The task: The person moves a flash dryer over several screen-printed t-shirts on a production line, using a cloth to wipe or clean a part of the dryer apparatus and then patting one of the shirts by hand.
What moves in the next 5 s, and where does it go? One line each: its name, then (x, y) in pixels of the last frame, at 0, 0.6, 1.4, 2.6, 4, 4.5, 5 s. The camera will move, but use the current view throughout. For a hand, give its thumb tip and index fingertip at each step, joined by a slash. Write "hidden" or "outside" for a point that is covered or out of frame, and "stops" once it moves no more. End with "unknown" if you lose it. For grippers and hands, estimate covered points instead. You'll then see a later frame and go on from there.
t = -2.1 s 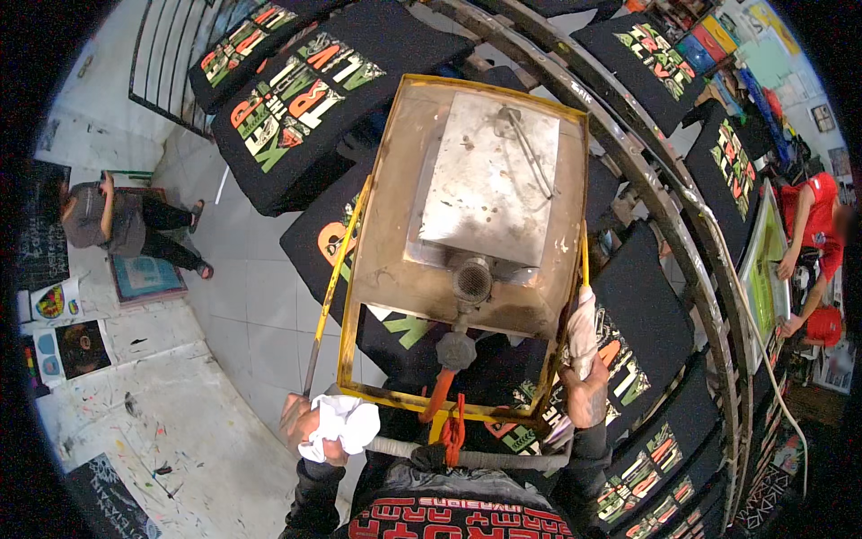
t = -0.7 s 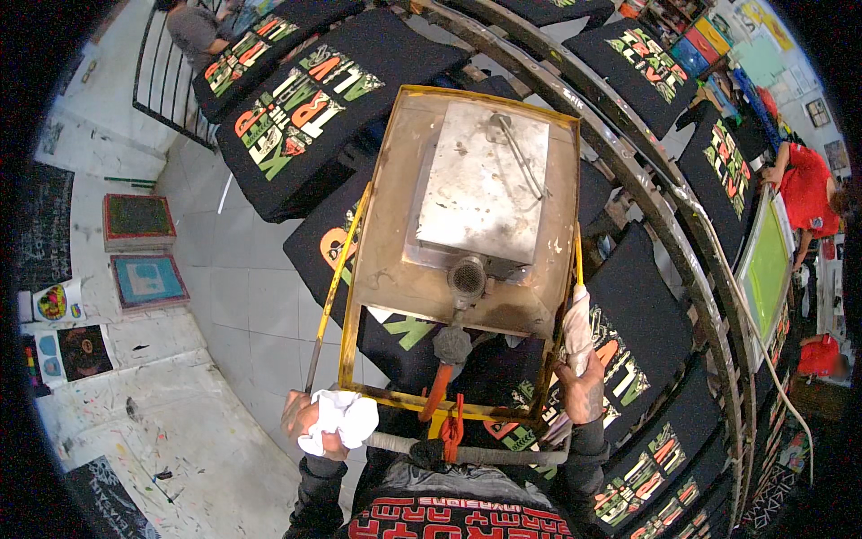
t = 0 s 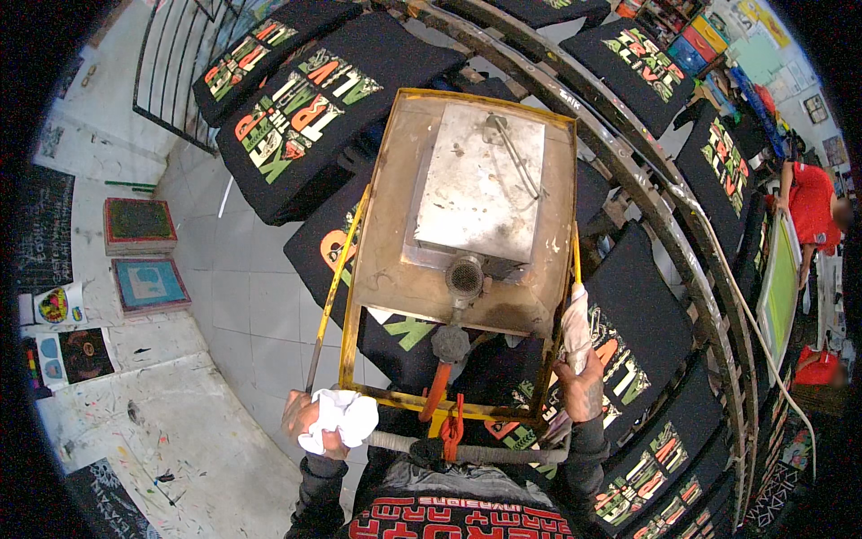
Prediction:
yellow-framed metal flash dryer: (465, 244) (462, 256) (419, 283) (347, 262) (413, 210) (405, 219) (407, 215)
crumpled white cloth: (341, 418) (332, 399) (246, 371) (174, 339) (291, 335) (266, 353) (261, 352)
left hand: (340, 416)/(347, 398) (321, 398)/(326, 380) (239, 370)/(253, 356) (170, 321)/(178, 316) (285, 350)/(296, 328) (270, 362)/(280, 342) (264, 354)/(273, 335)
right hand: (561, 366)/(570, 344) (555, 361)/(565, 338) (463, 425)/(482, 407) (371, 415)/(394, 405) (502, 330)/(521, 317) (489, 341)/(504, 325) (476, 345)/(486, 342)

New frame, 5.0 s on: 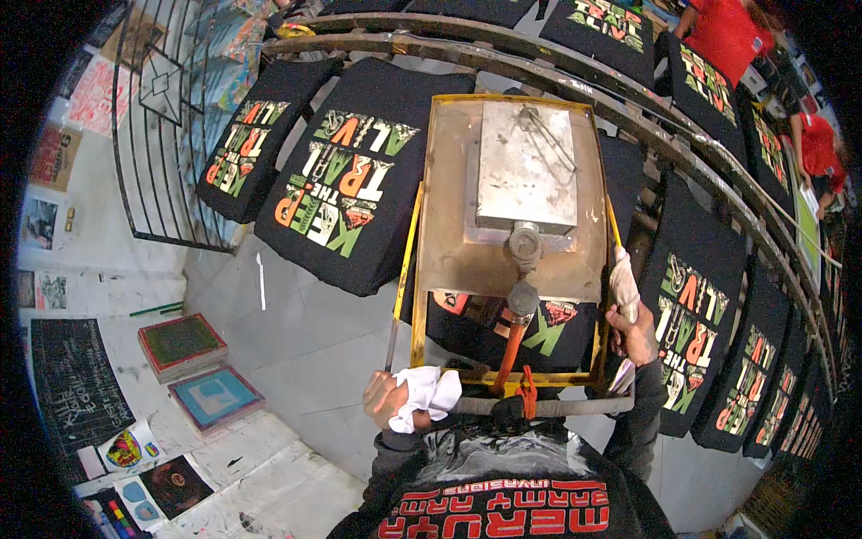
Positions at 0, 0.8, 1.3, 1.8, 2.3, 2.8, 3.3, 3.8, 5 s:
left hand: (433, 395)/(433, 376) (416, 390)/(411, 368) (418, 388)/(417, 365) (408, 385)/(411, 366) (413, 387)/(410, 361) (414, 384)/(412, 364) (415, 386)/(412, 368) (420, 386)/(423, 366) (415, 387)/(418, 375)

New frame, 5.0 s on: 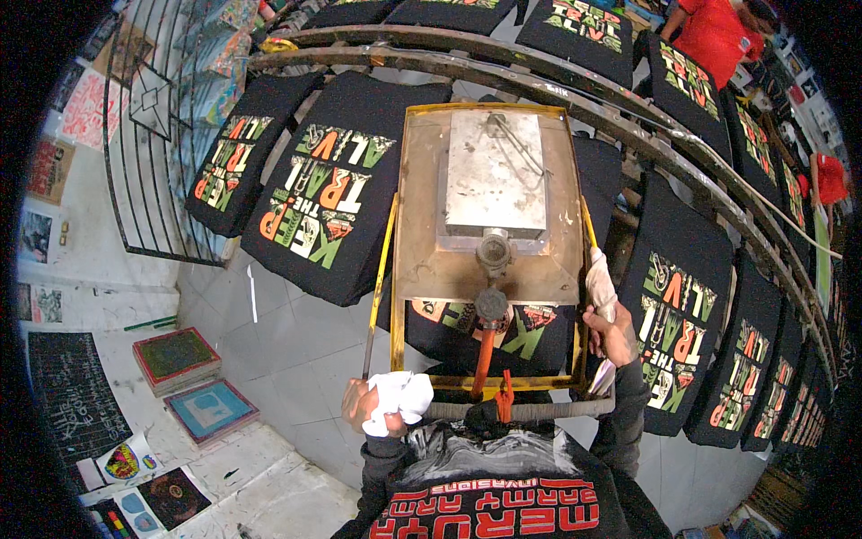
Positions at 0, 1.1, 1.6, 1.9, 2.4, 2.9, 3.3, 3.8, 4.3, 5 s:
yellow-framed metal flash dryer: (492, 232) (493, 232) (494, 240) (486, 273) (509, 336) (523, 343) (521, 326) (520, 340) stops
crumpled white cloth: (399, 398) (404, 395) (414, 362) (415, 401) (476, 488) (527, 492) (403, 433) (442, 429) stops
left hand: (395, 395)/(397, 383) (396, 389)/(405, 376) (405, 367)/(399, 353) (404, 402)/(400, 391) (468, 491)/(459, 486) (527, 491)/(515, 484) (406, 438)/(390, 431) (445, 431)/(437, 419) (448, 432)/(440, 420) (451, 432)/(445, 422)
right hand: (586, 318)/(588, 310) (590, 309)/(594, 311) (603, 290)/(603, 286) (599, 306)/(596, 295) (620, 372)/(617, 351) (634, 358)/(636, 342) (632, 349)/(632, 336) (626, 350)/(623, 333) stops

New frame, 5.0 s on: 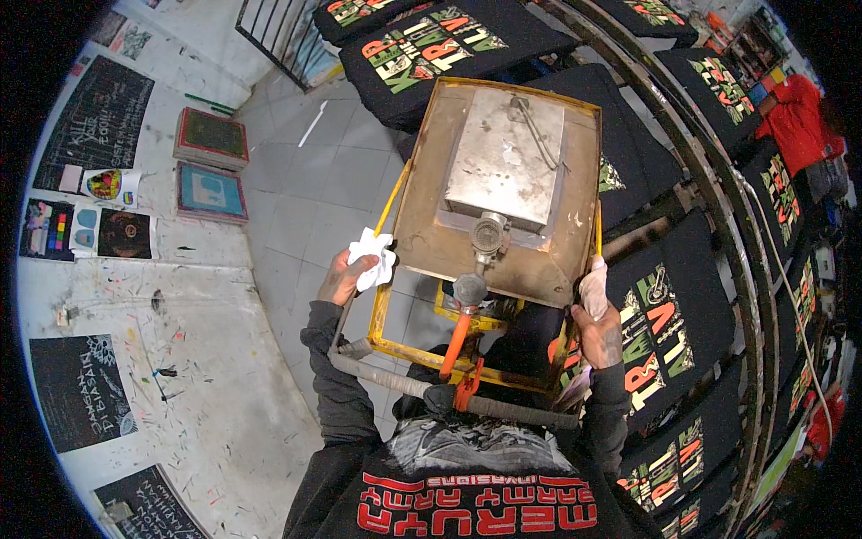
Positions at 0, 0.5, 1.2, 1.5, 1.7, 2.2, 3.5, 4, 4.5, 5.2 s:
yellow-framed metal flash dryer: (492, 221) (489, 224) (493, 222) (496, 221) (491, 226) (469, 247) (474, 240) (466, 181) (436, 128) (430, 81)
crumpled white cloth: (372, 256) (370, 258) (372, 257) (373, 262) (372, 275) (360, 327) (416, 396) (383, 335) (342, 245) (321, 152)
left hand: (376, 259)/(378, 254) (373, 260)/(375, 258) (375, 259)/(375, 258) (375, 261)/(378, 260) (373, 275)/(376, 272) (362, 324)/(363, 321) (429, 402)/(406, 387) (397, 338)/(381, 324) (356, 255)/(332, 232) (324, 160)/(324, 143)
right hand: (577, 309)/(583, 299) (577, 310)/(582, 300) (579, 307)/(584, 297) (582, 310)/(589, 295) (584, 311)/(588, 294) (574, 309)/(579, 292) (597, 274)/(596, 270) (582, 216)/(586, 223) (547, 174)/(551, 185) (525, 150)/(528, 156)

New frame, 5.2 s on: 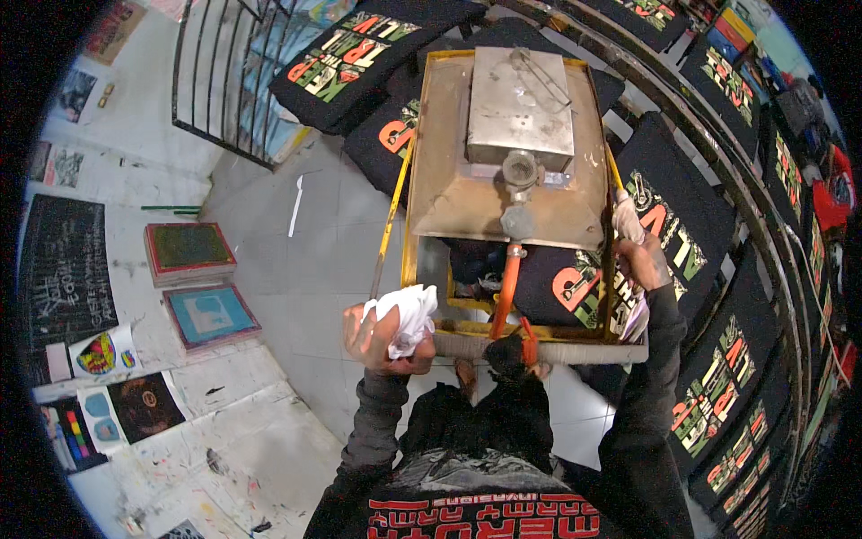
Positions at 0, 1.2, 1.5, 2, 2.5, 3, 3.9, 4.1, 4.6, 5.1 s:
yellow-framed metal flash dryer: (512, 175) (504, 125) (497, 137) (482, 137) (485, 133) (486, 132) (484, 133) (487, 130) stops
crumpled white cloth: (405, 317) (371, 253) (357, 244) (340, 229) (344, 229) (346, 229) (343, 230) (343, 230) (346, 235) (351, 233)
left hand: (412, 325)/(406, 304) (392, 263)/(376, 241) (371, 256)/(349, 236) (351, 235)/(328, 213) (350, 236)/(335, 214) (353, 236)/(338, 212) (350, 237)/(333, 213) (351, 238)/(330, 213) (353, 240)/(334, 216) (360, 241)/(341, 216)
right hand: (622, 242)/(623, 246) (597, 199)/(597, 199) (629, 218)/(620, 222) (596, 350)/(634, 341) (578, 375)/(614, 358) (594, 368)/(628, 355) (590, 358)/(622, 343) (586, 341)/(614, 317) (631, 251)/(665, 239) (629, 267)/(664, 252)

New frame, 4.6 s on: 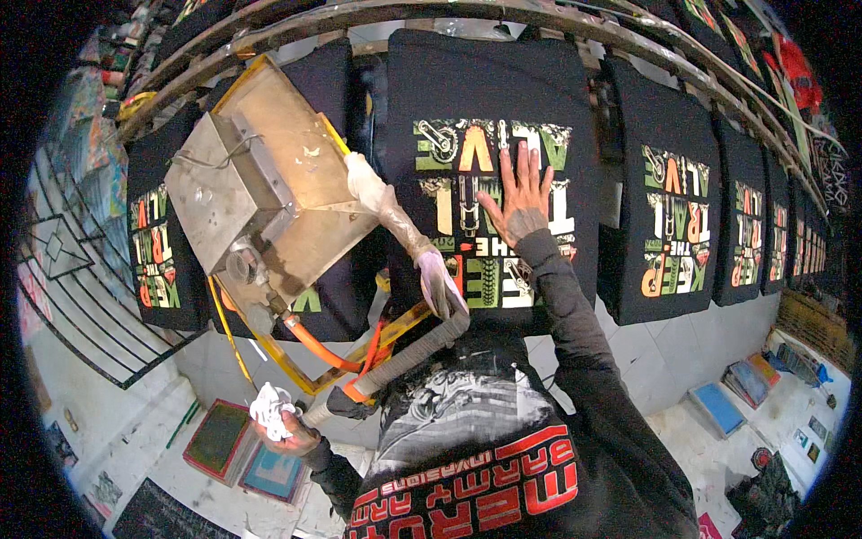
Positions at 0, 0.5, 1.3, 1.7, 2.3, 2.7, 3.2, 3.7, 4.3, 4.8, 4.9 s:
yellow-framed metal flash dryer: (272, 218) (271, 220) (271, 217) (271, 229) (265, 241) (267, 232) (272, 227) (264, 239) (282, 260) (283, 276) (273, 282)
crumpled white cloth: (273, 410) (273, 412) (274, 406) (283, 396) (300, 404) (308, 407) (319, 404) (299, 393) (295, 397) (335, 424) (336, 434)
left hand: (280, 412)/(256, 404) (282, 414)/(258, 404) (283, 408)/(262, 401) (296, 399)/(271, 395) (314, 403)/(287, 396) (318, 405)/(301, 392) (334, 405)/(308, 394) (313, 393)/(285, 391) (312, 396)/(280, 398) (346, 423)/(318, 417) (348, 433)/(321, 427)
right hand: (482, 195)/(508, 152) (493, 212)/(517, 167) (499, 322)/(482, 298) (509, 273)/(507, 270) (442, 230)/(428, 177) (447, 228)/(431, 178) (444, 230)/(432, 182) (440, 209)/(436, 171) (472, 219)/(460, 187) (458, 230)/(447, 198) (443, 238)/(432, 201)

